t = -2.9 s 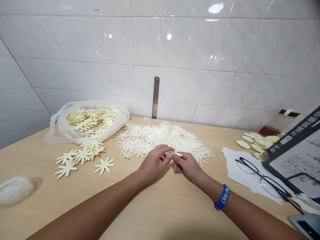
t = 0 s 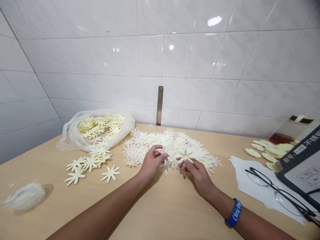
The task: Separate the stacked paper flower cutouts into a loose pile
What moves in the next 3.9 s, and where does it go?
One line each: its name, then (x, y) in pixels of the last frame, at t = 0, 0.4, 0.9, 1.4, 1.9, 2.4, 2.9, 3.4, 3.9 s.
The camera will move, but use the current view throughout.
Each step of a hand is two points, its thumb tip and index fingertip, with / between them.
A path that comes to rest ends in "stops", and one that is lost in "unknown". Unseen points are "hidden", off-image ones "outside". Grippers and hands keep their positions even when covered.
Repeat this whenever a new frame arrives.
stack of pale yellow paper flower cutouts: (186, 156) (185, 156) (186, 159) (185, 163) (185, 157) (199, 146) (177, 163) (173, 170) hidden
left hand: (168, 154)/(164, 150) (170, 155)/(167, 163) (172, 156)/(169, 160) (167, 153)/(164, 157) (163, 150)/(164, 154) (148, 143)/(148, 137) (171, 159)/(173, 152) (155, 135)/(159, 134) (154, 125)/(153, 124)
right hand: (185, 160)/(180, 167) (185, 160)/(180, 167) (185, 163)/(177, 167) (185, 166)/(176, 172) (186, 160)/(180, 165) (193, 152)/(187, 157) (178, 166)/(179, 178) (173, 172)/(174, 185) unknown

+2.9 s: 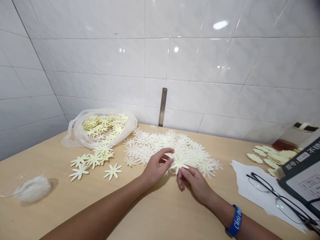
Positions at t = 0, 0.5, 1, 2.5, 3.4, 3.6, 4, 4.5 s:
stack of pale yellow paper flower cutouts: (179, 165) (175, 171) hidden (184, 162) (186, 159) stops
left hand: (173, 160)/(175, 153) (158, 135)/(162, 135) (157, 126)/(155, 124) (180, 161)/(184, 158) (167, 145)/(166, 149) (165, 145)/(164, 152) (167, 148)/(163, 154) (169, 150)/(172, 148)
right hand: (180, 168)/(180, 179) (174, 173)/(176, 186) unknown

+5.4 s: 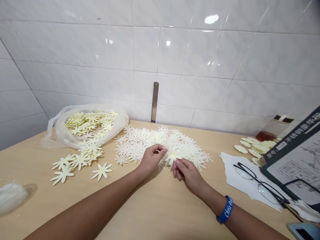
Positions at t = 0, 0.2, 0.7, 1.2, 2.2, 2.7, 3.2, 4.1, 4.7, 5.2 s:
left hand: (168, 150)/(167, 155) (169, 152)/(168, 155) (173, 159)/(175, 163) (171, 158)/(174, 162) (172, 158)/(176, 160) (156, 144)/(160, 141) (173, 160)/(177, 160) (162, 148)/(166, 145) (173, 160)/(178, 159) (166, 150)/(168, 152)

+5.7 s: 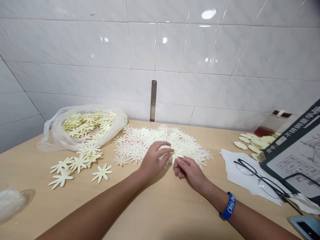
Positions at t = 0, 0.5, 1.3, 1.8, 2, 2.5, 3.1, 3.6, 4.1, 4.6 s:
stack of pale yellow paper flower cutouts: (175, 155) (174, 159) (175, 158) (176, 161) (174, 158) (174, 162) (174, 157) (174, 159) (174, 158) (173, 156)
left hand: (168, 153)/(173, 151) (170, 156)/(173, 157) (172, 158)/(177, 156) (175, 161)/(178, 161) (174, 159)/(177, 162) (174, 161)/(173, 162) (167, 151)/(170, 151) (173, 159)/(174, 161) (174, 160)/(172, 162) (162, 145)/(160, 148)

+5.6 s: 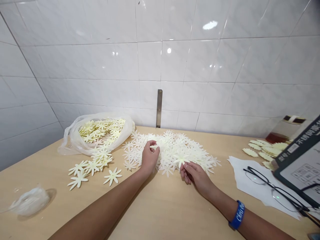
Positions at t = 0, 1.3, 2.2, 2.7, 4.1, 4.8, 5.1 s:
stack of pale yellow paper flower cutouts: (181, 161) (180, 168) (182, 165) (181, 162) (181, 161) (180, 165) (180, 162)
left hand: (158, 147)/(157, 144) (180, 165)/(179, 166) (180, 164)/(183, 166) (158, 148)/(160, 144) (160, 149)/(163, 144) (177, 161)/(180, 163) (160, 148)/(162, 147)

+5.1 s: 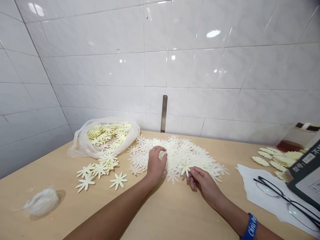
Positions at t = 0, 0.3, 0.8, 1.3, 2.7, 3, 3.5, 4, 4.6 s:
stack of pale yellow paper flower cutouts: (186, 168) (185, 167) (185, 170) (188, 164) (187, 169) (196, 164) (185, 174) (186, 175) (185, 171)
left hand: (166, 153)/(168, 152) (178, 162)/(182, 160) (181, 166)/(185, 167) (168, 152)/(168, 155) (186, 169)/(187, 170) (174, 159)/(174, 160) (187, 168)/(184, 172) (189, 170)/(187, 174) (185, 165)/(182, 170)
right hand: (189, 168)/(190, 179) (189, 168)/(188, 179) (188, 169)/(190, 180) (191, 166)/(191, 177) (189, 170)/(191, 180) (195, 163)/(194, 172) (188, 172)/(188, 171) (189, 173)/(190, 178) (191, 167)/(191, 167)

